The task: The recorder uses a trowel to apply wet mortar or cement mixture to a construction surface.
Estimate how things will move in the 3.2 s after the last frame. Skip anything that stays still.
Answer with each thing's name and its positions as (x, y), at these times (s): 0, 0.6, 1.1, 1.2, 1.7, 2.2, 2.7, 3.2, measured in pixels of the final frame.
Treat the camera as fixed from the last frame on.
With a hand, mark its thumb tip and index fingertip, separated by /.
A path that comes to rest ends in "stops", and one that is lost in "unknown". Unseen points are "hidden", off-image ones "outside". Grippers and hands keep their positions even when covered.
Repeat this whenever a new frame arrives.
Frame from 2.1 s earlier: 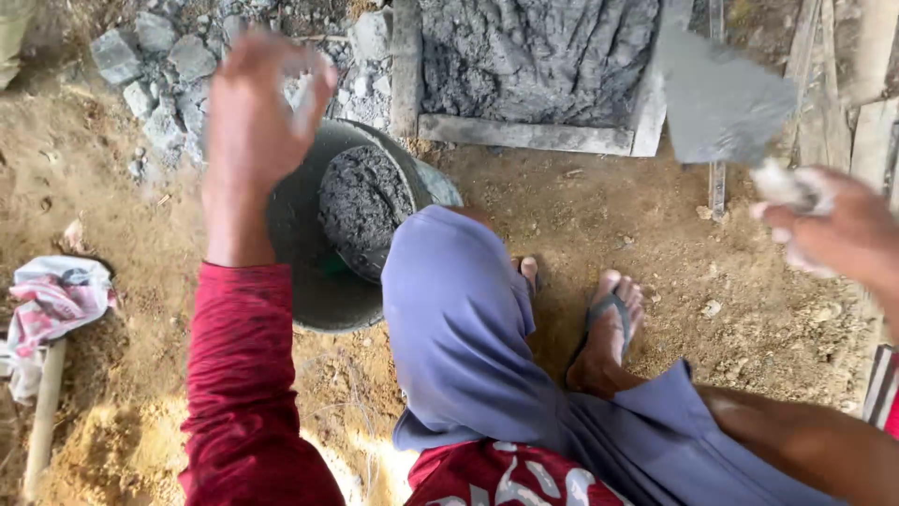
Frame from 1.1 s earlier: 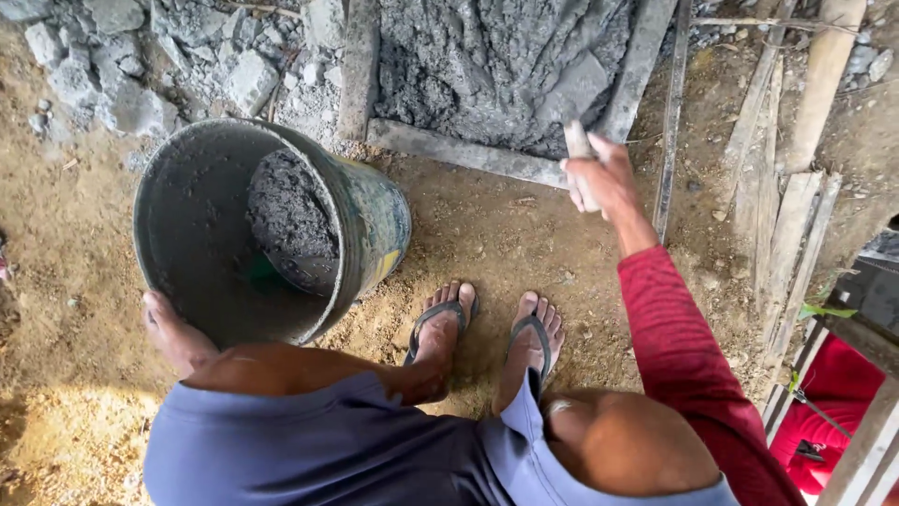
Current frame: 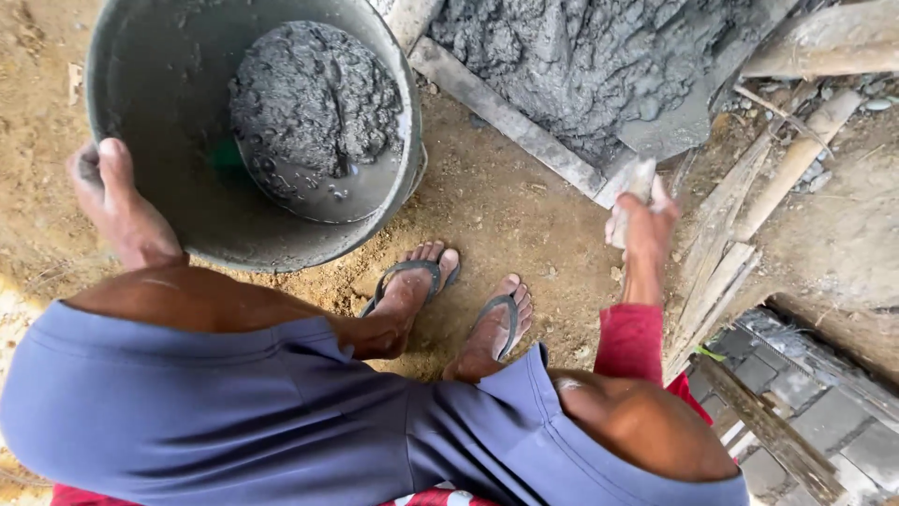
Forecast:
metal trowel with wooden handle: (657, 141) (681, 103) (666, 61) (650, 95) (619, 61) (595, 49) (607, 51) (567, 43)
left hand: (108, 147)/(108, 141) (102, 150)/(97, 134) (80, 137)/(74, 121) (85, 141)/(78, 126) (107, 144)/(96, 132) (99, 137)/(92, 133) (103, 146)/(99, 144) (98, 141)/(92, 136)
right hand: (620, 193)/(638, 172) (636, 185)/(673, 144) (621, 137)/(652, 103) (607, 170)/(648, 131) (607, 144)/(615, 101) (582, 136)/(592, 98) (608, 164)/(622, 113) (588, 121)/(568, 84)

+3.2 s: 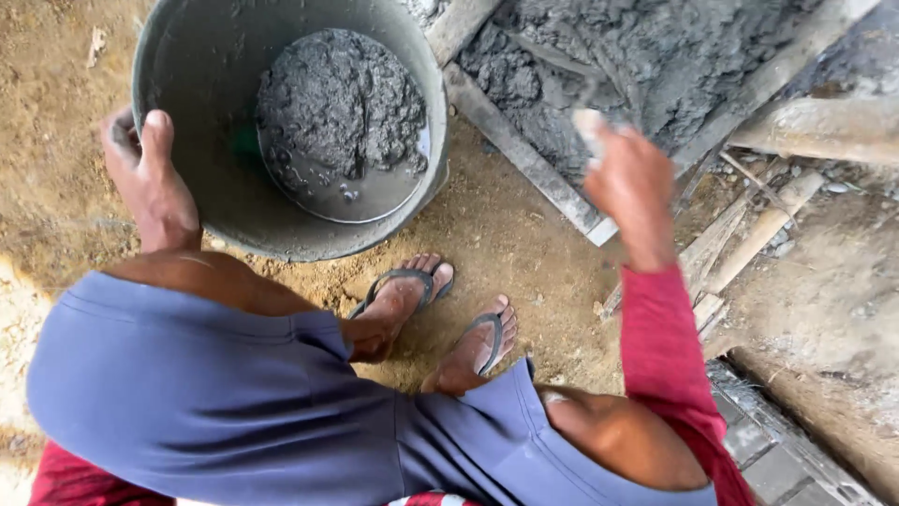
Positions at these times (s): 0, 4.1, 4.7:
metal trowel with wooden handle: (604, 87) (698, 149) (772, 110)
right hand: (613, 160)/(599, 124) (640, 216)/(643, 213) (684, 175)/(708, 166)

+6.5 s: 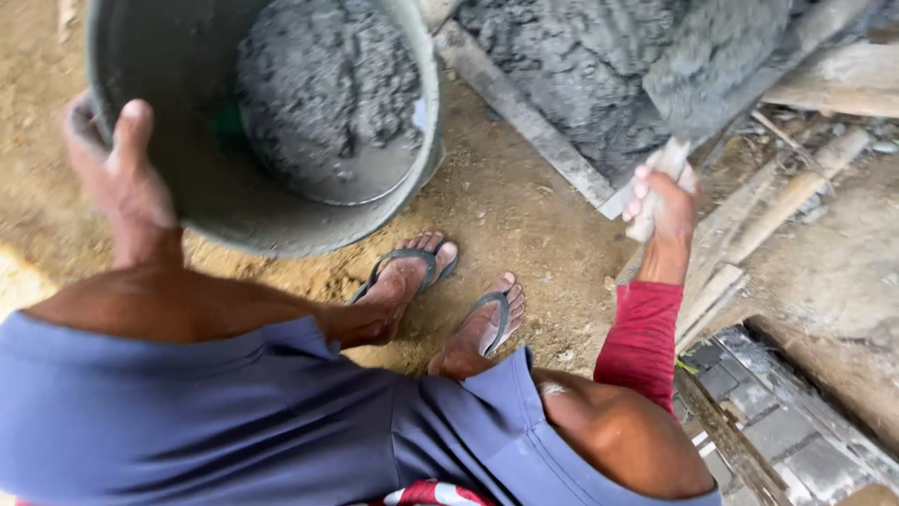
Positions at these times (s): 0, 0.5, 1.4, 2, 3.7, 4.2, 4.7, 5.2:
metal trowel with wooden handle: (694, 112) (765, 63) (589, 134) (645, 150) (634, 162) (638, 143) (635, 167) (750, 65)
right hand: (639, 166)/(646, 161) (676, 140)/(715, 116) (563, 168)/(564, 164) (595, 202)/(599, 192) (584, 193)/(581, 193) (583, 180)/(592, 162) (592, 207)/(600, 185) (692, 122)/(738, 96)

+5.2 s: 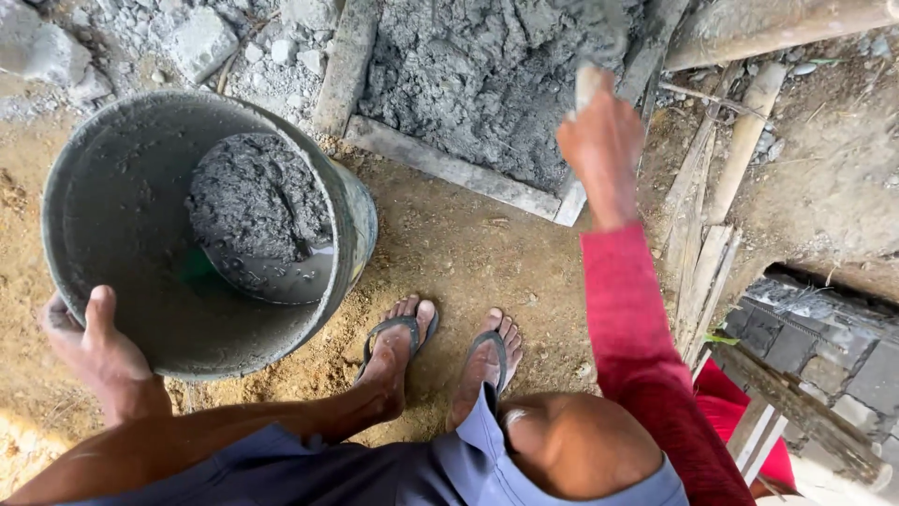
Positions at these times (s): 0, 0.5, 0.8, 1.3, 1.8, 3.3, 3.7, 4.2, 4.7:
metal trowel with wooden handle: (598, 49) (561, 61) (533, 94) (597, 183) (567, 233) (561, 141) (552, 140) (602, 114) outside
left hand: (106, 301)/(76, 292) (110, 294)/(90, 290) (116, 311)/(92, 301) (122, 291)/(99, 280) (125, 294)/(124, 306) (104, 302)/(80, 292) (105, 298)/(86, 290) (99, 291)/(84, 290) (91, 293)/(63, 288)
right hand: (573, 112)/(603, 77) (540, 135)/(565, 99) (522, 169)/(543, 136) (566, 241)/(575, 226) (580, 267)/(563, 262) (541, 180)/(542, 182) (539, 186)/(549, 200) (562, 202)/(564, 189) (609, 75)/(645, 50)

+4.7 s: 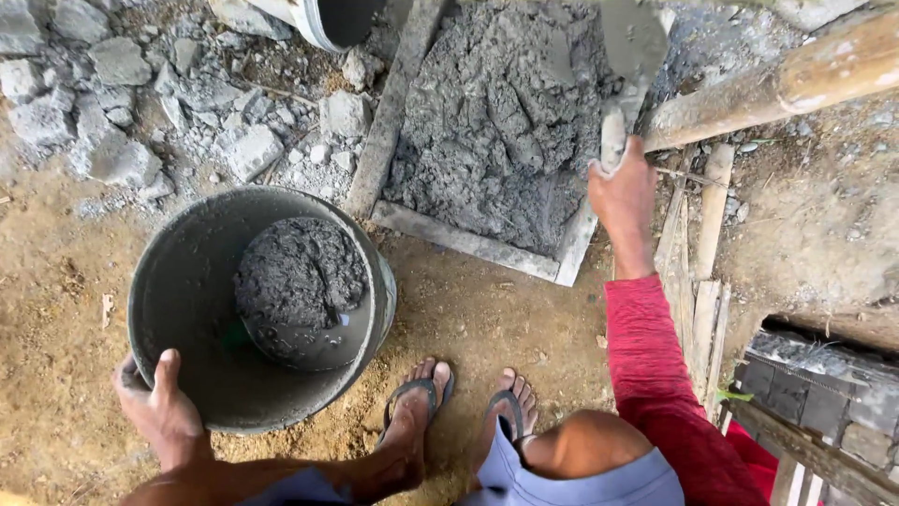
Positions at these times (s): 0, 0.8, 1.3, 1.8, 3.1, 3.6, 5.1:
metal trowel with wooden handle: (628, 67) (606, 90) (605, 97) (595, 238) (520, 228) (528, 245) (554, 133)
left hand: (170, 354)/(145, 351) (178, 354)/(150, 354) (175, 352)/(148, 351) (183, 350)/(159, 348) (196, 343)/(176, 322) (184, 353)/(166, 341) (169, 352)/(155, 334)
right hand: (595, 166)/(621, 148) (599, 154)/(617, 139) (599, 157)/(616, 142) (638, 277)/(637, 262) (543, 246)/(545, 244) (553, 274)/(551, 264) (586, 207)/(583, 168)

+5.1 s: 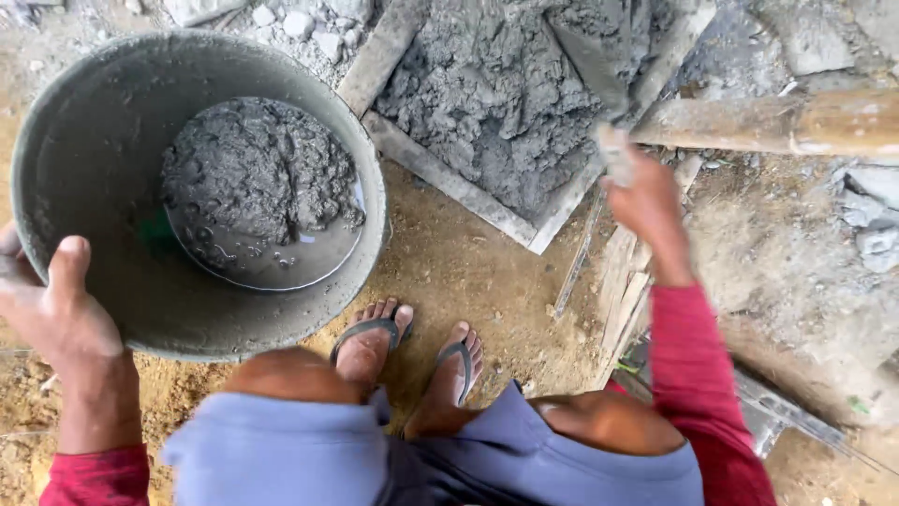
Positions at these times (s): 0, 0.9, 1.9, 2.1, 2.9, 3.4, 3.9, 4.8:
metal trowel with wooden handle: (601, 87) (622, 95) (577, 96) (542, 133) (579, 211) (514, 166) (481, 148) (672, 22)
left hand: (70, 246)/(41, 214) (39, 237)/(8, 188) (54, 236)/(30, 211) (32, 235)/outside (60, 249)/(98, 243) (64, 255)/(84, 245) (43, 240)/(15, 197) (55, 224)/(75, 209)
right hand: (606, 178)/(616, 136) (657, 169)/(656, 139) (592, 166)/(608, 154) (538, 177)/(552, 151) (624, 246)/(630, 237) (543, 195)/(549, 189) (491, 153)/(494, 154) (656, 111)/(663, 110)

